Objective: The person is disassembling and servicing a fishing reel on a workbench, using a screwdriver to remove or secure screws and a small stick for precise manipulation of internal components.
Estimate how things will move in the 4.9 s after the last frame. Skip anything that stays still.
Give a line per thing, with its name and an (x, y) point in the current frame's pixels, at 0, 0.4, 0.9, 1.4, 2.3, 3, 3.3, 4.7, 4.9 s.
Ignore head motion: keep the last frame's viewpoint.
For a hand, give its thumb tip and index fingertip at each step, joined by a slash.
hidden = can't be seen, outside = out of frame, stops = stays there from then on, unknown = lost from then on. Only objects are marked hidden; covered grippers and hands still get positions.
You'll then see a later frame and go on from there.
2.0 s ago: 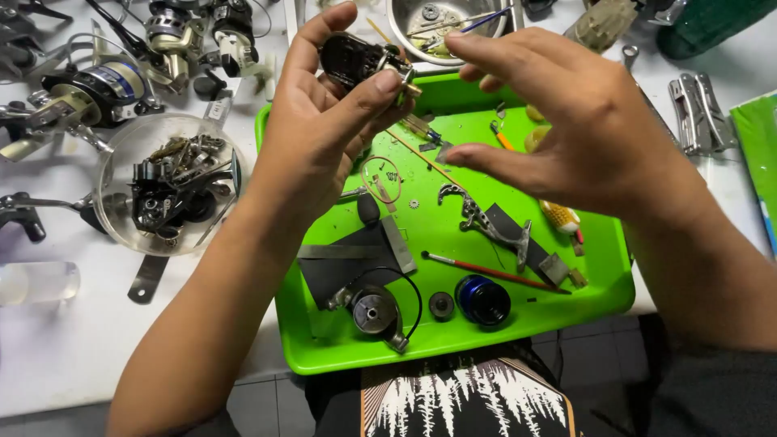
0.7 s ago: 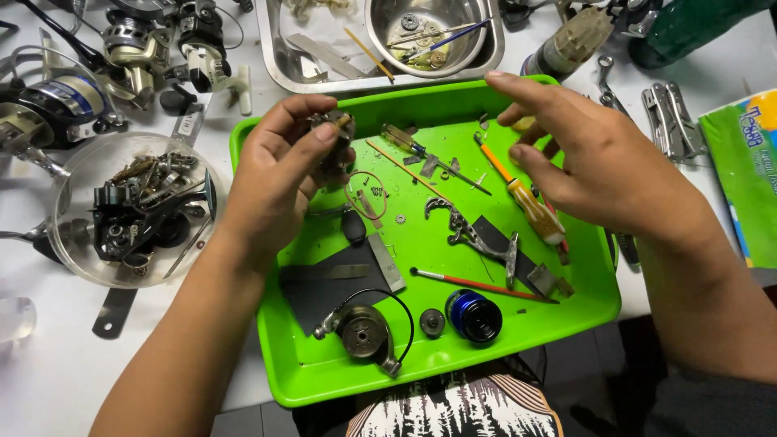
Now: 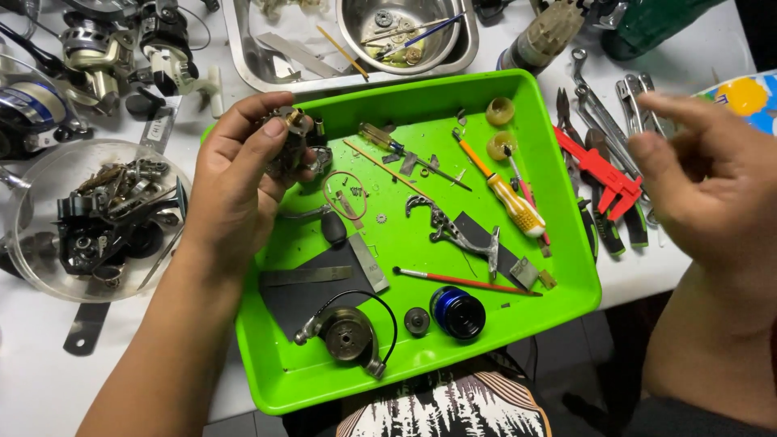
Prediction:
black fishing reel body: (289, 141) (310, 159) (310, 158) (309, 162) (297, 148) (296, 149) (295, 149) (332, 190) (335, 194)
yellow-handled screwdriver with orange shaft: (499, 185) (498, 184) (502, 180) (552, 99) (507, 194) (494, 200) (458, 232) (461, 186) (459, 185)
left hand: (281, 128)/(289, 102) (312, 151)/(318, 121) (313, 151)/(322, 120) (317, 155)/(326, 125) (315, 156)/(309, 118) (316, 158)/(310, 120) (316, 158)/(310, 120) (353, 209)/(363, 169) (356, 215)/(370, 173)
right hand: (636, 139)/(644, 100) (507, 220)/(514, 196) (527, 200)/(518, 177) (606, 125)/(558, 98) (521, 203)/(521, 186) (504, 209)/(501, 193) (468, 240)/(450, 222) (462, 201)/(484, 208) (456, 201)/(481, 209)

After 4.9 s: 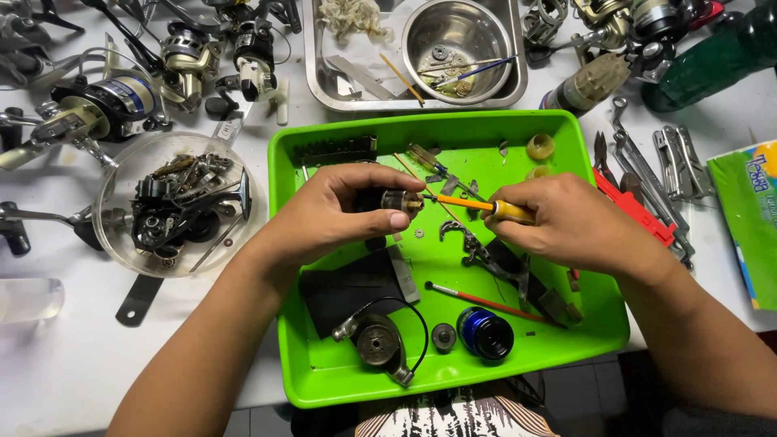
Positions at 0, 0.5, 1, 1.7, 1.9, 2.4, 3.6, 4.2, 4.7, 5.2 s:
black fishing reel body: (388, 203) (388, 199) (391, 209) (381, 179) (381, 178) (380, 177) (376, 194) (380, 199) (385, 211) (377, 204)
yellow-handled screwdriver with orange shaft: (499, 209) (511, 184) (459, 181) (535, 199) (592, 152) (558, 142) (528, 203) (506, 208) (501, 219) (494, 195)
left hand: (406, 224)/(421, 187) (407, 219)/(418, 184) (408, 230)/(419, 188) (392, 203)/(396, 162) (395, 195)/(400, 159) (395, 193)/(400, 157) (413, 215)/(409, 181) (415, 218)/(415, 191) (418, 230)/(414, 208) (413, 216)/(406, 196)
right hand: (493, 223)/(516, 234) (494, 202)/(490, 197) (423, 214)/(419, 192) (510, 216)/(518, 221) (554, 167)/(544, 167) (530, 148)/(517, 166) (532, 226)/(525, 189) (509, 228)/(500, 199) (504, 233)/(493, 217) (485, 213)/(477, 171)

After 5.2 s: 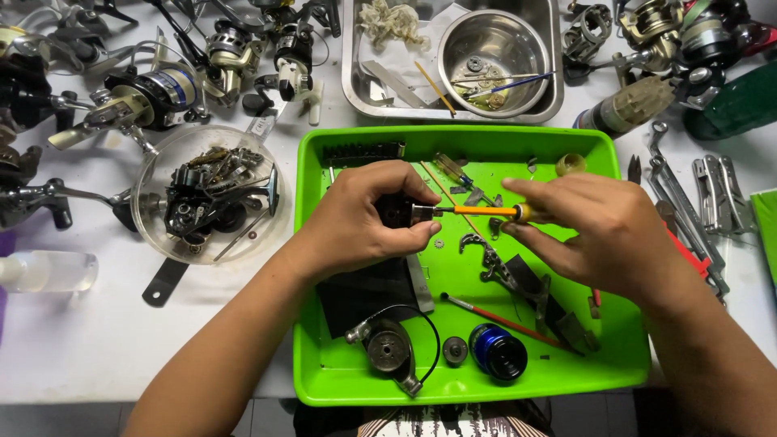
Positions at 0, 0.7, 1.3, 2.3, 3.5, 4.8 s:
black fishing reel body: (401, 211) (389, 198) stops
yellow-handled screwdriver with orange shaft: (520, 212) (510, 203) (503, 207) (504, 209) (507, 204) (503, 212)
left hand: (436, 226)/(430, 206) (423, 212)/(418, 195) (421, 209)/(415, 192) (423, 214)/(417, 195) stops
right hand: (509, 229)/(505, 186) (510, 211)/(513, 190) (513, 215)/(509, 201) (515, 225)/(508, 201) (518, 217)/(516, 195) (523, 222)/(505, 197)

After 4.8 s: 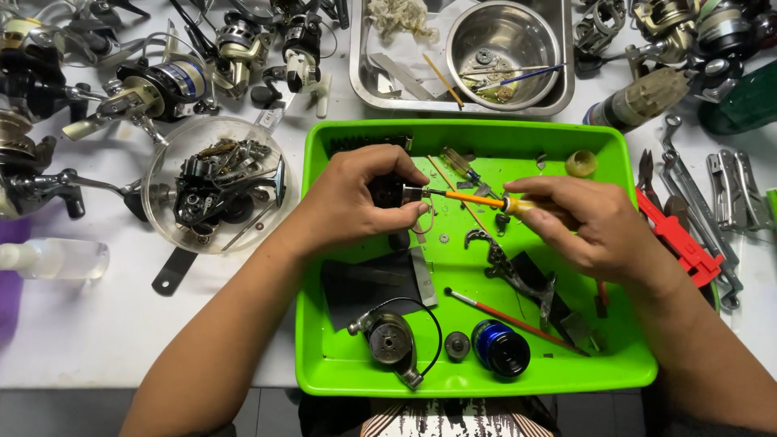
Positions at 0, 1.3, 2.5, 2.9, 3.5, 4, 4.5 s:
black fishing reel body: (393, 192) (397, 180) (404, 192) (404, 191) (409, 219) (414, 247) (405, 195)
yellow-handled screwdriver with orange shaft: (509, 205) (514, 198) (515, 203) (521, 205) (524, 206) (531, 196) (536, 192)
left hand: (426, 209)/(420, 188) (422, 200)/(431, 160) (429, 207)/(431, 180) (428, 207)/(429, 180) (425, 246)/(444, 214) (425, 272)/(447, 249) (432, 215)/(436, 179)
right hand: (528, 215)/(511, 190) (524, 212)/(520, 186) (523, 205)/(518, 201) (526, 209)/(524, 205) (523, 212)/(522, 200) (533, 203)/(530, 188) (541, 204)/(538, 183)

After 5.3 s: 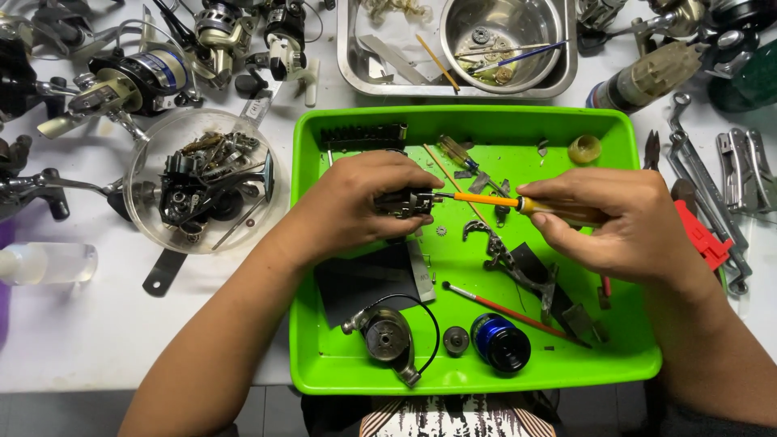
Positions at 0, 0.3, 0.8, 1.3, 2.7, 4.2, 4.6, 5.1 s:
right hand: (531, 216)/(525, 192) (531, 216)/(525, 195) (531, 218)/(523, 194) (532, 215)/(523, 195) (518, 222)/(518, 195) (517, 225)/(514, 213) (517, 220)/(512, 209) (514, 227)/(517, 203)

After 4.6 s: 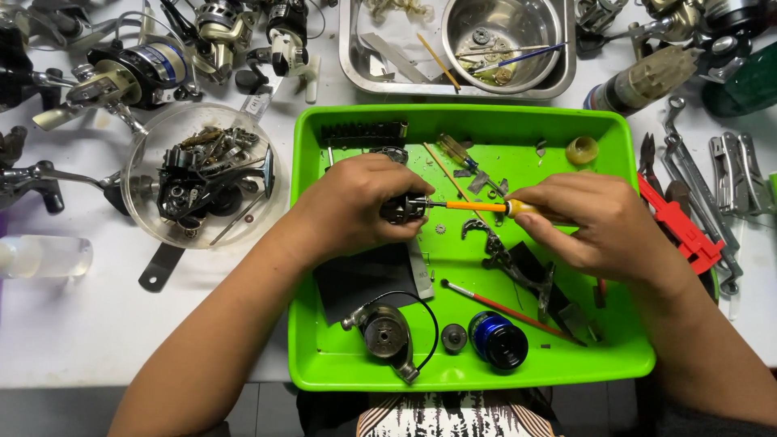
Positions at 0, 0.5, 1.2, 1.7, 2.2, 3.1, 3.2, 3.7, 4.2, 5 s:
right hand: (516, 217)/(511, 207) (512, 225)/(516, 201) (514, 218)/(512, 203) (513, 222)/(517, 197) (516, 214)/(511, 204) (516, 218)/(514, 190) (517, 216)/(506, 189) (518, 208)/(508, 192) (521, 212)/(520, 188) (523, 203)/(519, 181)

